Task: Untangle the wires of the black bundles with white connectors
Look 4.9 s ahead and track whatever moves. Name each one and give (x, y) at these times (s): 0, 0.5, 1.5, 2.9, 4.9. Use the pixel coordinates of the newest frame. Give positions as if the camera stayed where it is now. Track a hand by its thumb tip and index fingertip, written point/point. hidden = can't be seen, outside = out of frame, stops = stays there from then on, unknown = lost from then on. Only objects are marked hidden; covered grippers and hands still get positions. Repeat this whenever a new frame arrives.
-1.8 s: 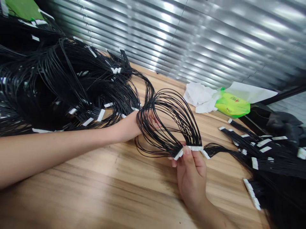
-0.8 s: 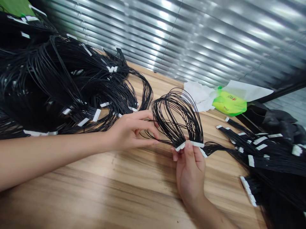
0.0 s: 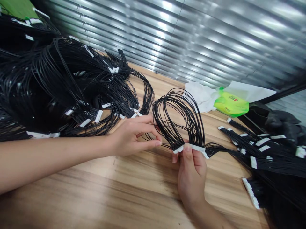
black wire bundle with white connectors: (179, 121) (180, 123) (181, 122) (170, 125) (154, 138)
left hand: (160, 143)/(160, 142) (155, 133)/(152, 131) (155, 140)/(152, 140) (147, 117)/(149, 117) (157, 127)/(160, 127)
right hand: (187, 144)/(180, 148) (189, 144)/(182, 149) (195, 140)/(191, 146) (188, 148)/(183, 163) (175, 159)/(166, 159)

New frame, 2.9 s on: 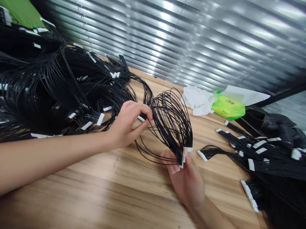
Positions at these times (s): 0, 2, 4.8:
black wire bundle with white connectors: (169, 127) (154, 141) (144, 149)
left hand: (147, 120)/(149, 120) (157, 130)/(159, 129) (157, 126)/(159, 126)
right hand: (187, 150)/(182, 165) (174, 161)/(165, 161) (171, 159)/(162, 164)

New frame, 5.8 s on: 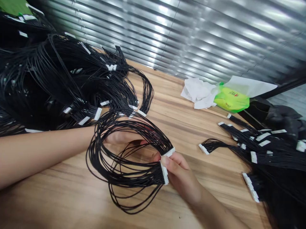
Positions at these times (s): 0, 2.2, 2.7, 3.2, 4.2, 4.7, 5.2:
black wire bundle with white connectors: (128, 158) (128, 162) (131, 155) (152, 141) (177, 121) (176, 120) (173, 121)
right hand: (163, 157)/(150, 163) (159, 157)/(149, 169) (159, 158)/(150, 163) (176, 150)/(165, 150) (189, 140)/(184, 146) (185, 140)/(178, 140) (181, 140)/(173, 140)

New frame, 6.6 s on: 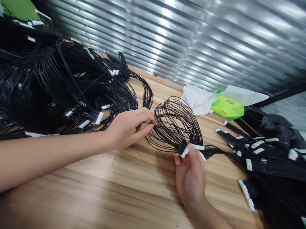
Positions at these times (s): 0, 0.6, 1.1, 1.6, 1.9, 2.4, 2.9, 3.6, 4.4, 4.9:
left hand: (152, 127)/(153, 127) (158, 150)/(155, 146) (156, 136)/(152, 139) (155, 155)/(155, 153) (156, 150)/(156, 150) (155, 142)/(155, 144) (153, 157)/(155, 156) (151, 152)/(153, 153) (149, 150)/(151, 151) (151, 165)/(150, 163)
right hand: (190, 143)/(186, 143) (187, 145)/(182, 148) (190, 145)/(185, 146) (188, 150)/(178, 150) (186, 151)/(177, 149) (185, 154)/(177, 152) (186, 153)/(177, 150) (187, 155)/(180, 151) (188, 158)/(182, 155) (188, 156)/(181, 154)

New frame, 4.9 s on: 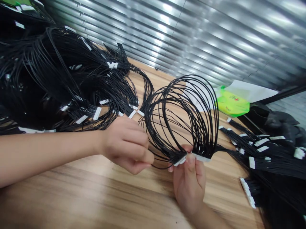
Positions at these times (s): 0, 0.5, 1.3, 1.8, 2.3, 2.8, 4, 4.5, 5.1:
black wire bundle with white connectors: (181, 122) (177, 121) (175, 119) stops
left hand: (151, 163)/(149, 161) (155, 150)/(151, 149) (157, 146)/(156, 144) (157, 141)/(156, 141) (158, 141)/(156, 141) (157, 142)/(157, 140) (158, 142)/(157, 141) (158, 142)/(157, 141) (156, 144)/(158, 141)
right hand: (190, 154)/(183, 152) (188, 152)/(181, 149) (182, 150)/(173, 148) (182, 151)/(170, 149) (181, 149)/(173, 146) (180, 149)/(173, 146) (181, 149)/(174, 146) (182, 151)/(174, 147) (180, 152)/(174, 149)

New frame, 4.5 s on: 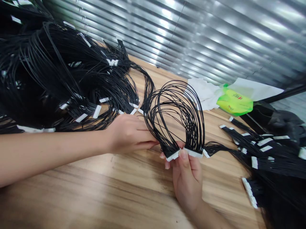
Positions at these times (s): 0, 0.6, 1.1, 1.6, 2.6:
black wire bundle with white connectors: (175, 120) (176, 119) (181, 118) (183, 118) (178, 120)
right hand: (183, 150)/(176, 147) (182, 152)/(175, 148) (178, 156)/(166, 155) (178, 157)/(167, 150) (178, 155)/(174, 148)

